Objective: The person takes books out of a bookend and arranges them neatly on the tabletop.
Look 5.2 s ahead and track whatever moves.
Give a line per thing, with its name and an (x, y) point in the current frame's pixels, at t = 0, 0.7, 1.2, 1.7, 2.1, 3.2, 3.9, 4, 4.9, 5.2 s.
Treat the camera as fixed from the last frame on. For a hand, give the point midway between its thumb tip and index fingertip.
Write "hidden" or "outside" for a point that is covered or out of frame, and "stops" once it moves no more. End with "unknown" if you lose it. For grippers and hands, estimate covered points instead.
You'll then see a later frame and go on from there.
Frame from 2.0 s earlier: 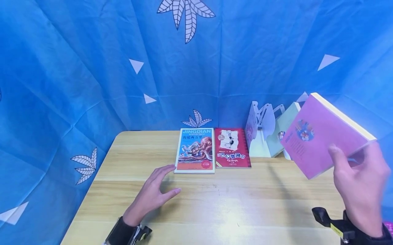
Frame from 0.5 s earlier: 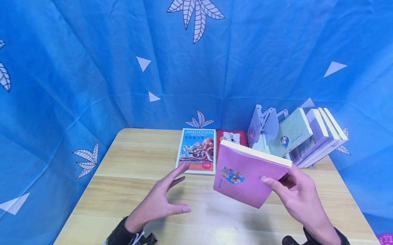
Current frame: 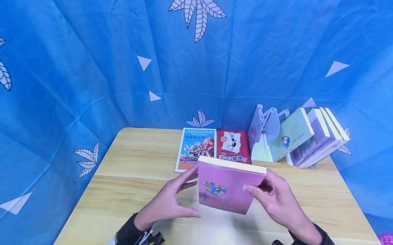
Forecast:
pink book: (228, 185) (215, 193) (213, 194) (207, 188) (198, 174) (157, 141) (159, 141) (160, 141) (164, 144) (165, 146)
left hand: (195, 187) (200, 197) (198, 197) (191, 189) (179, 174) (141, 133) (147, 133) (148, 133) (152, 136) (153, 139)
right hand: (241, 179) (226, 184) (223, 187) (221, 186) (225, 186) (236, 184) (236, 187) stops

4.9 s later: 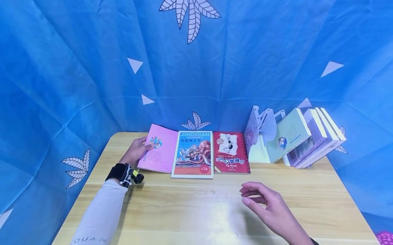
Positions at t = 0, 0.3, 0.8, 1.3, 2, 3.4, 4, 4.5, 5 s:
left hand: (146, 141) (147, 143) (146, 152) (146, 151) (147, 146) (175, 163) (178, 174) (184, 184) (185, 186)
right hand: (238, 194) (238, 194) (238, 196) (239, 195) (270, 164) (292, 145) (285, 140) (285, 141) (290, 142)

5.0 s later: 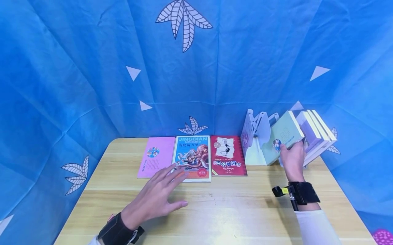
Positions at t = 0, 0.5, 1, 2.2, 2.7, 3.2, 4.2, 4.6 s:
light green book: (283, 137) (283, 140) (285, 143) (293, 147) (292, 151) (288, 156) (271, 172) (265, 180)
left hand: (183, 188) (184, 189) (184, 189) (193, 184) (200, 181) (206, 178) (223, 175) (233, 176)
right hand: (284, 143) (284, 146) (285, 150) (295, 152) (297, 155) (293, 159) (277, 174) (271, 181)

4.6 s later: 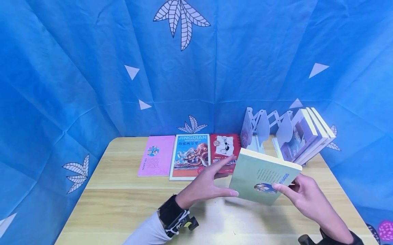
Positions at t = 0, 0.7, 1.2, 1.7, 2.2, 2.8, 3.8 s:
light green book: (263, 177) (258, 183) (258, 187) (252, 188) (217, 165) (169, 144) (125, 148)
left hand: (232, 173) (239, 185) (240, 189) (232, 187) (200, 160) (153, 137) (111, 141)
right hand: (269, 179) (265, 185) (265, 188) (261, 185) (260, 190) (263, 195) (273, 181)

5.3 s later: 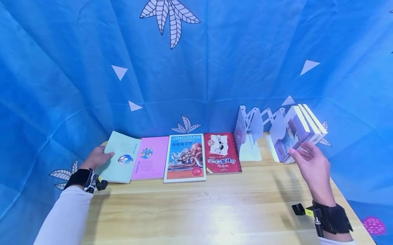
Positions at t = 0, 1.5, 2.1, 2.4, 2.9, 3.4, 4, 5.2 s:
thick purple illustrated book: (292, 134) (292, 134) (292, 134) (292, 134) (292, 134) (297, 134) (304, 136) (281, 150)
left hand: (105, 151) (106, 159) (106, 157) (107, 154) (113, 151) (124, 149) (140, 151) (159, 158)
right hand: (295, 145) (285, 142) (286, 142) (286, 143) (286, 144) (295, 147) (305, 148) (285, 147)

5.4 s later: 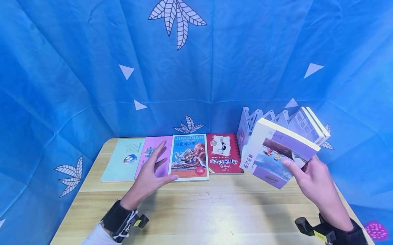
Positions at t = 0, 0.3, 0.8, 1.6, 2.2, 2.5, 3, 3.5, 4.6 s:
thick purple illustrated book: (278, 153) (272, 157) (258, 164) (236, 178) (228, 183) (223, 187) (219, 191) (207, 192) (135, 188)
left hand: (167, 158) (172, 158) (186, 167) (200, 182) (204, 186) (205, 188) (200, 191) (189, 187) (120, 180)
right hand: (282, 150) (276, 152) (261, 160) (238, 177) (231, 183) (227, 184) (221, 188) (220, 191) (241, 179)

